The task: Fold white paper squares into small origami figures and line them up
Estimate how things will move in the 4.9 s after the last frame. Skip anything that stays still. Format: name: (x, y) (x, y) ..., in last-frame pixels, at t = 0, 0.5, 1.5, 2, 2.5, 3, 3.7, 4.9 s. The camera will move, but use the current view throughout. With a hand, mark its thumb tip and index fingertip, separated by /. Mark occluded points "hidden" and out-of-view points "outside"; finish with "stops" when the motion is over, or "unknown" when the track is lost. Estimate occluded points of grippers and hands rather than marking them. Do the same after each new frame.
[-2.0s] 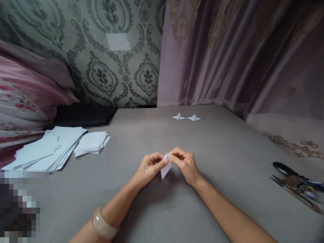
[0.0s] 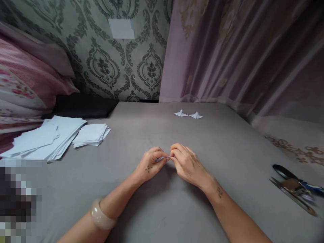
left hand: (168, 158)/(171, 158) (167, 153)/(167, 155) (165, 150)/(163, 151) (164, 154)/(163, 151) (158, 158)/(164, 156) (161, 155)/(162, 158) (160, 151)/(160, 154) (160, 155)/(165, 155)
right hand: (174, 157)/(171, 159) (173, 154)/(170, 148) (166, 154)/(166, 154) (169, 153)/(169, 154) (172, 157)/(166, 156) (171, 156)/(168, 158) stops

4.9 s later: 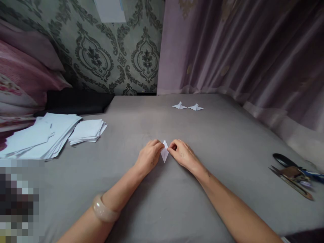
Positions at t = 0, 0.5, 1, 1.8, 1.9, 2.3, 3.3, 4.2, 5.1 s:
white paper origami figure: (165, 152) (165, 150) (165, 149) (164, 150) (163, 149) (164, 143) (166, 152) (167, 150) (166, 147)
left hand: (160, 149)/(164, 149) (163, 158)/(165, 157) (168, 156)/(165, 153) (167, 150)/(164, 148) (166, 151)/(165, 149) (165, 143)/(160, 142) (163, 148)/(163, 152) (163, 155)/(166, 153) (162, 147)/(161, 152)
right hand: (169, 148)/(169, 149) (174, 156)/(167, 156) (176, 150)/(168, 151) (176, 151)/(166, 139) (177, 150)/(166, 138) (170, 145)/(171, 138) (170, 148)/(168, 147) (174, 154)/(170, 153) (171, 149)/(172, 152)

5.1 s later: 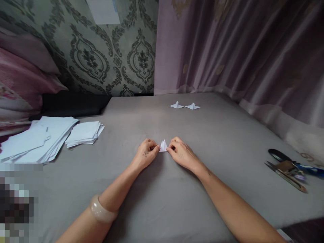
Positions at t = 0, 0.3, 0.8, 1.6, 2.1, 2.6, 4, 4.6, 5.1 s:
left hand: (160, 147)/(159, 151) (160, 148)/(159, 151) (160, 149)/(159, 152) (161, 156)/(166, 156) (158, 160)/(163, 157) (162, 152)/(160, 152) (159, 150)/(161, 147) (161, 146)/(159, 148) (154, 148)/(159, 146)
right hand: (168, 148)/(169, 151) (168, 148)/(169, 151) (168, 148)/(170, 151) (171, 147)/(167, 147) (174, 155)/(165, 155) (169, 150)/(169, 148) (170, 149)/(163, 147) (166, 147)/(165, 149) (167, 149)/(166, 151)

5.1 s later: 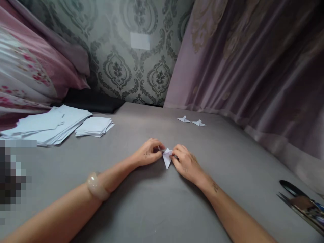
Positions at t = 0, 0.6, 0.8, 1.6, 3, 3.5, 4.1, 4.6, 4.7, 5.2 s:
left hand: (160, 152)/(164, 151) (153, 145)/(159, 143) (154, 147)/(161, 145) (169, 156)/(167, 157) (169, 155)/(169, 156) stops
right hand: (172, 156)/(171, 158) (178, 157)/(173, 154) (180, 154)/(175, 150) (177, 157)/(172, 158) (170, 152)/(171, 157) (171, 153)/(172, 157) (175, 155)/(175, 157) (175, 155)/(172, 156) stops

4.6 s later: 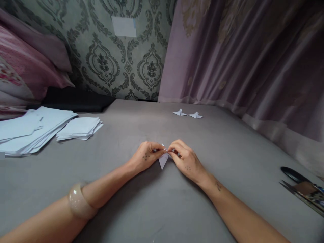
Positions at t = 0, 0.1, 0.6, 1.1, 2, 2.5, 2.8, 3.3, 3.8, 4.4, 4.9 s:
white paper origami figure: (164, 157) (164, 157) (163, 157) (163, 156) (162, 150) (164, 148) (164, 148) (163, 154) stops
left hand: (166, 151)/(167, 155) (166, 151)/(167, 155) (166, 151)/(167, 155) (165, 153)/(166, 152) (152, 145)/(157, 146) (160, 151)/(160, 151) (158, 152)/(158, 145) (163, 152)/(162, 152) (162, 152)/(162, 154) (164, 153)/(164, 154) (164, 152)/(167, 153)

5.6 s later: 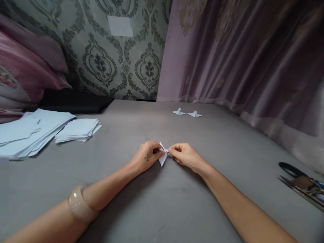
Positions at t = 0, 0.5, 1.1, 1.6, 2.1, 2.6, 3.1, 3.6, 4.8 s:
white paper origami figure: (164, 154) (153, 146) (151, 131) (163, 112) stops
left hand: (164, 152)/(164, 153) (155, 149)/(151, 143) (148, 130)/(147, 131) (161, 111)/(159, 111) (164, 112)/(161, 110) (164, 112)/(161, 111) (146, 106)/(143, 108) (95, 124)/(95, 126) (81, 131)/(78, 121)
right hand: (168, 150)/(170, 155) (170, 149)/(169, 153) (169, 149)/(165, 151) stops

